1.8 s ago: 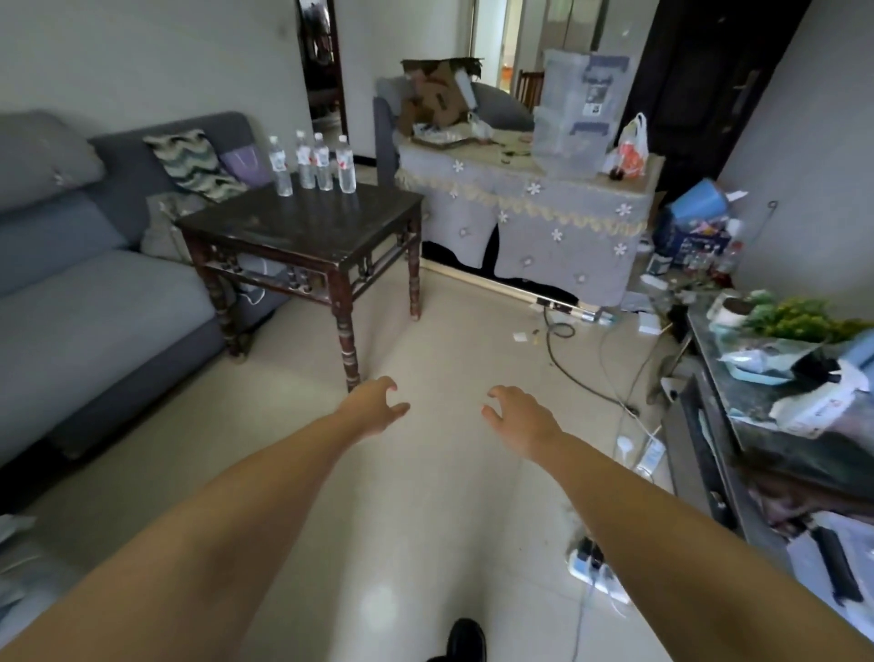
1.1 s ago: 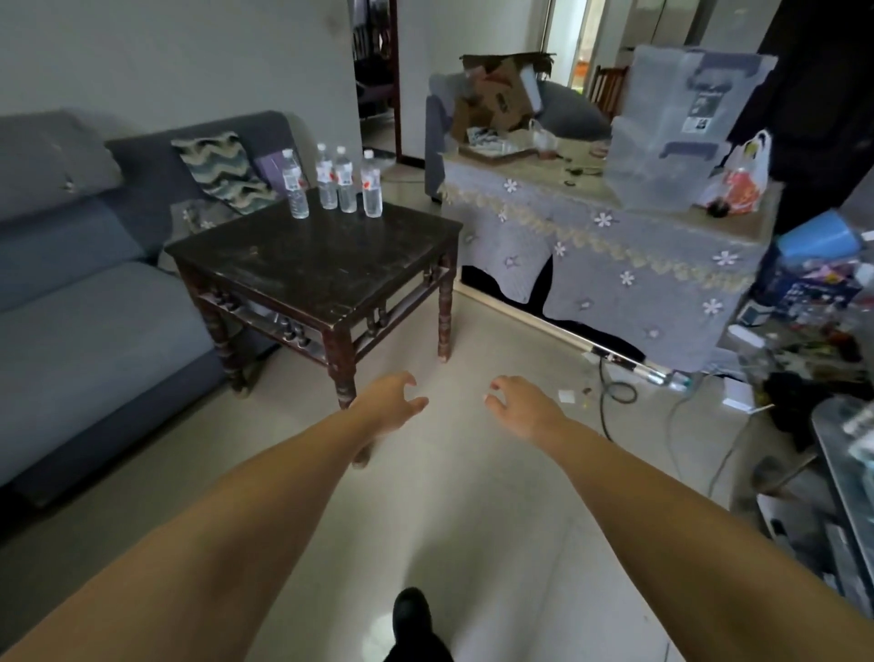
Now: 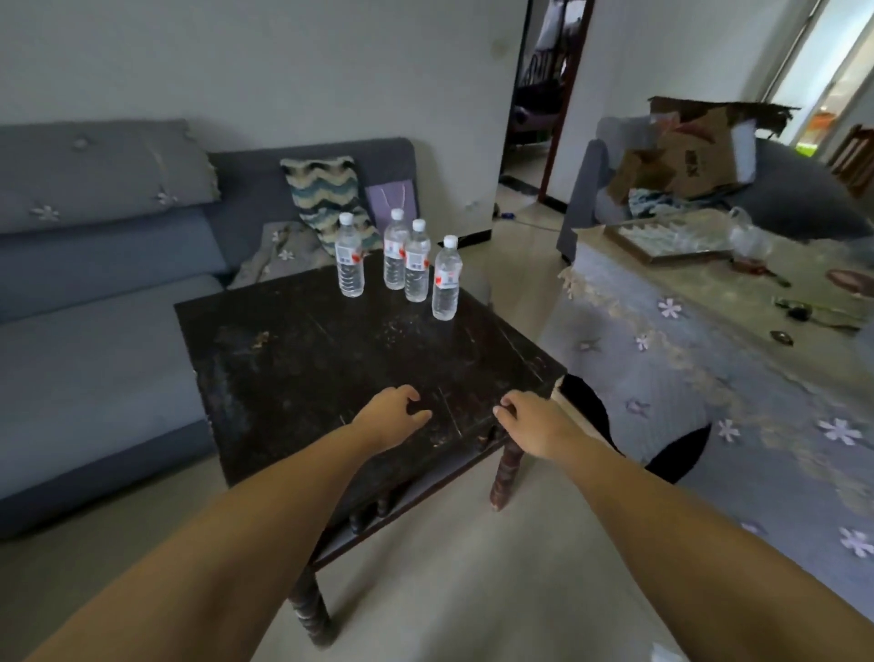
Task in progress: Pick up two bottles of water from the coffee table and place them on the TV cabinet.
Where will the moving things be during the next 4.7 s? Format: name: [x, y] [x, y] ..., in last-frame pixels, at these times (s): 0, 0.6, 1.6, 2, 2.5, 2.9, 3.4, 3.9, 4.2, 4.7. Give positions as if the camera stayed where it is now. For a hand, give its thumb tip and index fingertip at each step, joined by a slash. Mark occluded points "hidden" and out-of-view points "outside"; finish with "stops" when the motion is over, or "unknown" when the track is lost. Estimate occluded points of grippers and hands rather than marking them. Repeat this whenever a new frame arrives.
clear water bottle with red and white label: [350, 257] [350, 257] [345, 253] [367, 273] [395, 294] [502, 331] [783, 660] hidden hidden hidden
clear water bottle with red and white label: [447, 278] [447, 278] [451, 272] [443, 283] [462, 308] [561, 364] outside hidden hidden hidden
left hand: [429, 412]/[414, 397] [379, 295]/[367, 297] [362, 257]/[336, 260] [381, 275]/[370, 270] [411, 298]/[406, 290] [519, 342]/[518, 327] outside unknown
right hand: [496, 405]/[504, 400] [442, 302]/[452, 305] [437, 280]/[457, 274] [432, 286]/[445, 281] [446, 309]/[465, 304] [542, 359]/[565, 356] outside unknown

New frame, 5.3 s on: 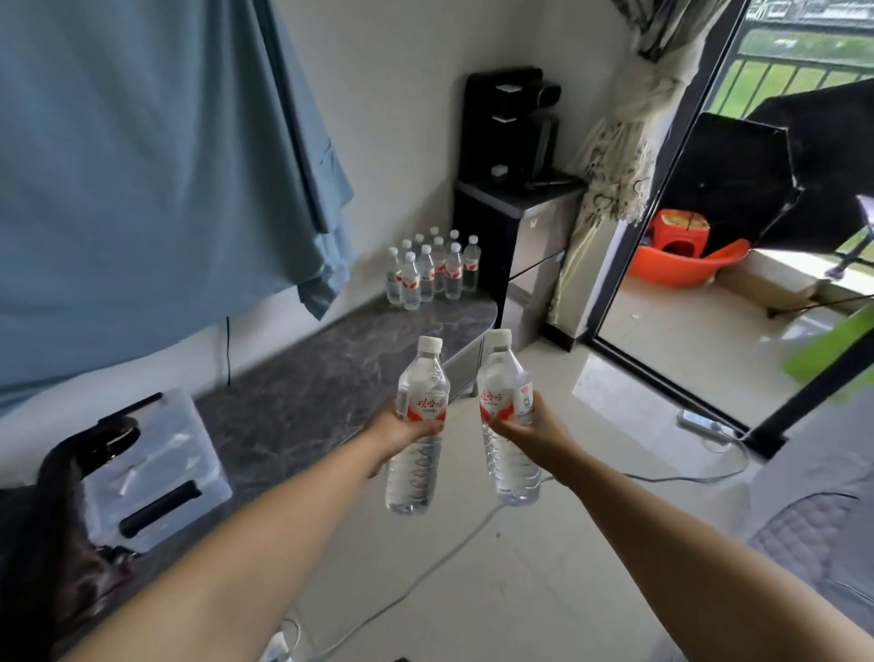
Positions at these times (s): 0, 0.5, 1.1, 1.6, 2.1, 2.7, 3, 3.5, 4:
clear water bottle with red and white label: [418, 424] [478, 329] [456, 273] [441, 268] [426, 284] stops
clear water bottle with red and white label: [507, 416] [545, 320] [504, 255] [469, 253] [443, 271] stops
left hand: [446, 426]/[432, 414] [499, 328]/[486, 322] [472, 270]/[456, 271] [454, 264]/[438, 268] [436, 283]/[424, 282] [436, 289]/[422, 280] [440, 285]/[417, 285] [422, 223]/[400, 226] [419, 164]/[402, 163]
right hand: [482, 419]/[497, 399] [529, 323]/[536, 313] [493, 259]/[502, 252] [463, 256]/[469, 254] [436, 279]/[442, 267] [439, 285]/[445, 279] [442, 278]/[448, 272] [446, 222]/[450, 219] [437, 164]/[435, 156]

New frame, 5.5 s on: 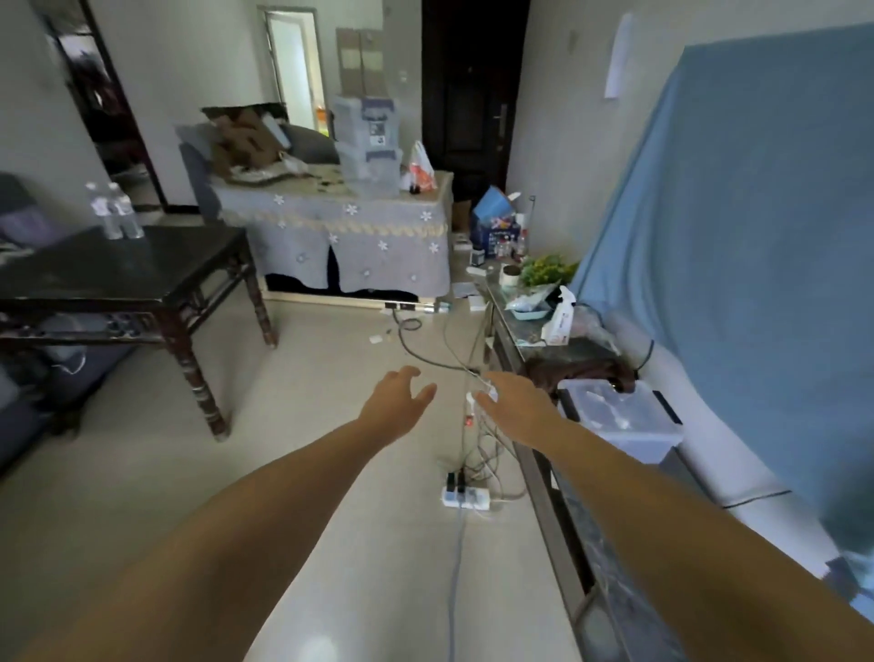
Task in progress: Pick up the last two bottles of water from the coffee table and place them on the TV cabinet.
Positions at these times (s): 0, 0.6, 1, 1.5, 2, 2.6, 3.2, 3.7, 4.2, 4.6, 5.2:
clear water bottle with red and white label: [104, 212] [104, 212] [104, 212] [104, 212] [104, 212] [104, 212] [104, 212] [104, 212] [99, 215] [106, 218] [180, 203]
clear water bottle with red and white label: [127, 212] [127, 212] [127, 212] [127, 212] [127, 212] [127, 212] [127, 212] [120, 213] [134, 215] [144, 214] [218, 199]
left hand: [433, 386]/[417, 372] [244, 319]/[235, 316] [223, 257]/[212, 259] [209, 230]/[200, 233] [191, 208]/[181, 212] [145, 209]/[135, 215] [106, 214]/[95, 219] [110, 222]/[83, 221] [115, 220]/[99, 228] [120, 224]/[108, 232] [190, 210]/[179, 211]
right hand: [475, 392]/[482, 378] [292, 312]/[305, 306] [264, 253]/[273, 250] [245, 228]/[251, 230] [225, 207]/[230, 209] [178, 201]/[179, 203] [132, 210]/[136, 207] [113, 219]/[119, 211] [126, 218]/[133, 218] [137, 216]/[145, 215] [209, 202]/[216, 198]

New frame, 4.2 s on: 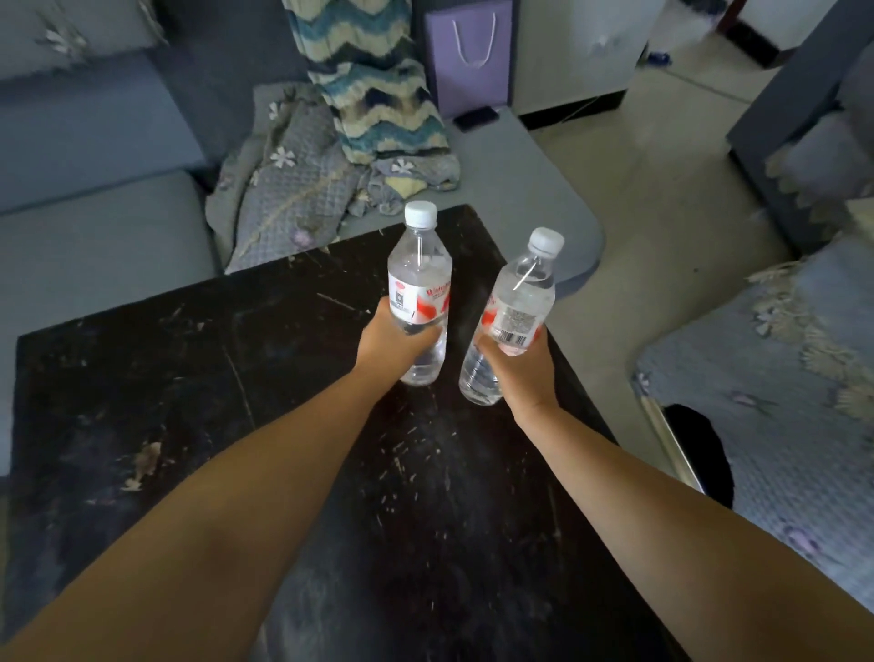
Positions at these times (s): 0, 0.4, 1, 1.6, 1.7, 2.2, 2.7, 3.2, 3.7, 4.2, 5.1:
clear water bottle with red and white label: [419, 293] [372, 390] outside hidden hidden hidden hidden hidden hidden hidden hidden
clear water bottle with red and white label: [512, 318] [508, 400] outside hidden hidden hidden hidden hidden hidden hidden hidden
left hand: [444, 326]/[410, 302] [398, 421]/[372, 391] outside/[574, 623] unknown
right hand: [476, 336]/[505, 319] [465, 425]/[509, 396] outside unknown

